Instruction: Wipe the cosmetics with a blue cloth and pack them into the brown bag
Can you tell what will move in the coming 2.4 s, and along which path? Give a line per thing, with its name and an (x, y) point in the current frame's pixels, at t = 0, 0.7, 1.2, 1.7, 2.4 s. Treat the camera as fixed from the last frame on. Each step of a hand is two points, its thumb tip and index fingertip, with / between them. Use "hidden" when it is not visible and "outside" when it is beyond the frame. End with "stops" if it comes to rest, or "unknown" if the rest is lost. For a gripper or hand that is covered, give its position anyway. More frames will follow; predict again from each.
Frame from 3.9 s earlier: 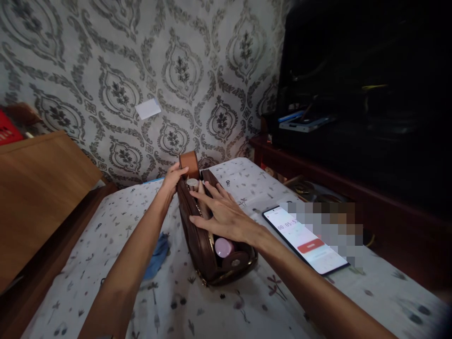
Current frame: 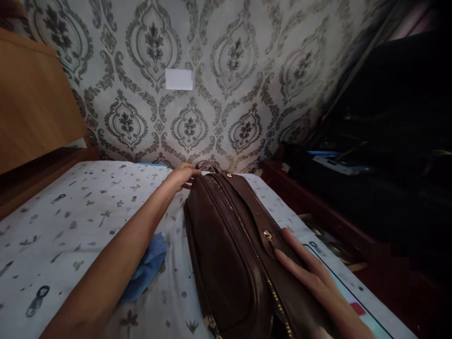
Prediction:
brown leather bag: (244, 259) (245, 261) (245, 255) (251, 258) (266, 267)
left hand: (207, 173)/(199, 174) (211, 164)/(209, 166) (224, 165)/(219, 166) (232, 162)/(229, 163) (259, 165)/(250, 168)

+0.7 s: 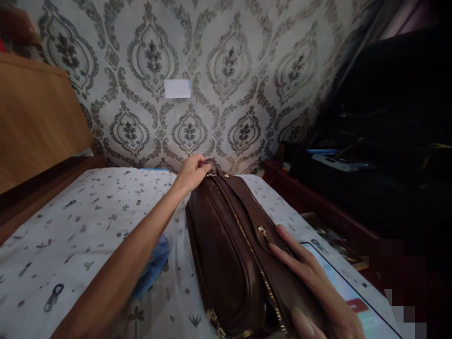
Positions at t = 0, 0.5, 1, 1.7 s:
brown leather bag: (242, 256) (244, 252) (248, 253) (259, 259)
left hand: (209, 166)/(207, 168) (223, 167)/(218, 168) (230, 164)/(227, 165) (253, 165)/(244, 169)
right hand: (285, 305)/(270, 247) (279, 299)/(272, 247) (287, 304)/(282, 251) (270, 334)/(276, 260)

